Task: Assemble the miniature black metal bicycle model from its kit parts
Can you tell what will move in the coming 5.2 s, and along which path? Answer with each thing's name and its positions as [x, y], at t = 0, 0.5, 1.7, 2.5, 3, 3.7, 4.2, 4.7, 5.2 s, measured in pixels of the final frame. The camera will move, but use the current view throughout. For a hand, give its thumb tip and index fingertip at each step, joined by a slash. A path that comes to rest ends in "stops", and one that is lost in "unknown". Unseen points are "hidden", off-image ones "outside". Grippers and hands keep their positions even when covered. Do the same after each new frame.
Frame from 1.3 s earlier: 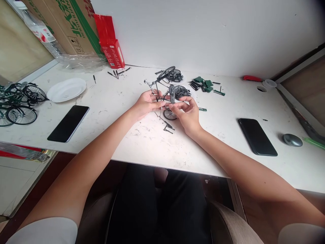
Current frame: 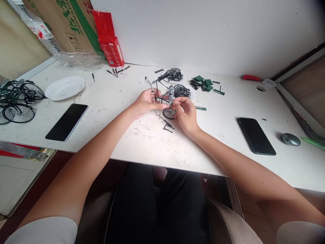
miniature black bicycle frame with front wheel: [163, 88] [155, 83] [151, 80] [153, 80] [154, 80] [154, 80] [155, 81] [156, 83] [159, 84]
left hand: [167, 108]/[158, 97] [163, 101]/[152, 92] [158, 98]/[148, 89] [158, 99]/[150, 90] [159, 99]/[150, 90] [158, 99]/[149, 90] [159, 100]/[150, 90] [163, 101]/[152, 90] [166, 104]/[154, 93]
right hand: [173, 100]/[175, 102] [169, 105]/[169, 106] [163, 115]/[160, 115] [162, 115]/[159, 112] [163, 115]/[159, 115] [162, 116]/[159, 116] [163, 114]/[161, 117] [165, 110]/[164, 112] [172, 103]/[172, 102]

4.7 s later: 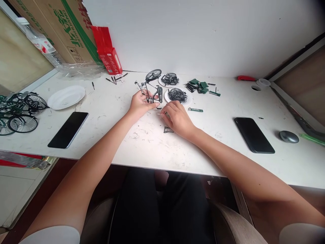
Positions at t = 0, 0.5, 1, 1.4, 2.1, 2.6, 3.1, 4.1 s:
miniature black bicycle frame with front wheel: [152, 88] [155, 89] [158, 90] [160, 91] stops
left hand: [160, 105]/[149, 95] [163, 108]/[151, 98] [164, 110]/[153, 99] [166, 110]/[155, 99] [167, 111]/[156, 100] [166, 112]/[156, 101] [167, 112]/[157, 101] [166, 108]/[155, 100]
right hand: [162, 114]/[161, 116] [168, 107]/[169, 106] [167, 108]/[167, 109] [165, 108]/[168, 108] [168, 107]/[171, 105] [168, 108]/[172, 103] [167, 106]/[170, 104] [168, 106]/[166, 107]

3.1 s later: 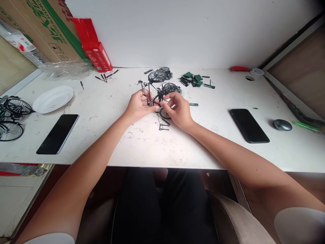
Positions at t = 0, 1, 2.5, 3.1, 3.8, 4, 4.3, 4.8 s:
left hand: [161, 109]/[150, 98] [160, 104]/[148, 97] [161, 105]/[152, 98] [162, 105]/[152, 99] [161, 103]/[151, 98] [161, 103]/[153, 99] [160, 99]/[150, 97] [161, 99]/[151, 98]
right hand: [160, 102]/[165, 100] [161, 102]/[160, 103] [166, 105]/[164, 107] [164, 98]/[167, 112] [163, 99]/[168, 107] [165, 96]/[168, 112] [164, 97]/[167, 106] [161, 101]/[169, 110]

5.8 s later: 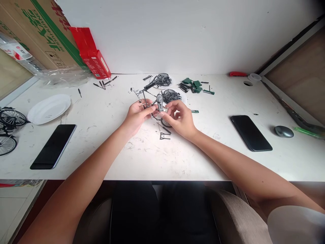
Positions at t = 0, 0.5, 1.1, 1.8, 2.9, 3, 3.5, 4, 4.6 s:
left hand: [157, 107]/[150, 104] [157, 108]/[151, 102] [157, 108]/[152, 102] [159, 110]/[145, 106] [159, 112]/[144, 109] [159, 113]/[144, 110] [162, 115]/[148, 111] [159, 112]/[146, 110] [159, 112]/[147, 111]
right hand: [161, 113]/[166, 109] [161, 113]/[163, 111] [162, 114]/[165, 113] [157, 119]/[162, 113] [158, 118]/[161, 120] [158, 117]/[163, 120] [159, 114]/[170, 123] stops

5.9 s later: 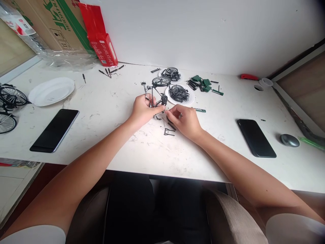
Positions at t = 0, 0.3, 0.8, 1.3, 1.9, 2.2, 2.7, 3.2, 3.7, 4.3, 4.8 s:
miniature black bicycle frame with front wheel: [158, 94] [161, 96] [160, 95] [158, 92] [155, 87] [158, 87] [163, 81] [158, 90] [163, 91] [161, 91] [160, 90]
left hand: [166, 108]/[153, 104] [169, 111]/[155, 106] [168, 108]/[154, 105] [168, 106]/[154, 102] [165, 102]/[155, 91] [168, 103]/[160, 93] [166, 101]/[158, 96] [168, 96]/[163, 97] [172, 106]/[170, 100] [168, 98]/[167, 98] [170, 99]/[166, 95]
right hand: [165, 111]/[170, 117] [167, 108]/[175, 122] [167, 108]/[173, 122] [165, 109]/[172, 118] [169, 108]/[169, 109] [167, 111]/[170, 112] [174, 103]/[177, 106] [169, 107]/[173, 108] [173, 104]/[171, 104] stops

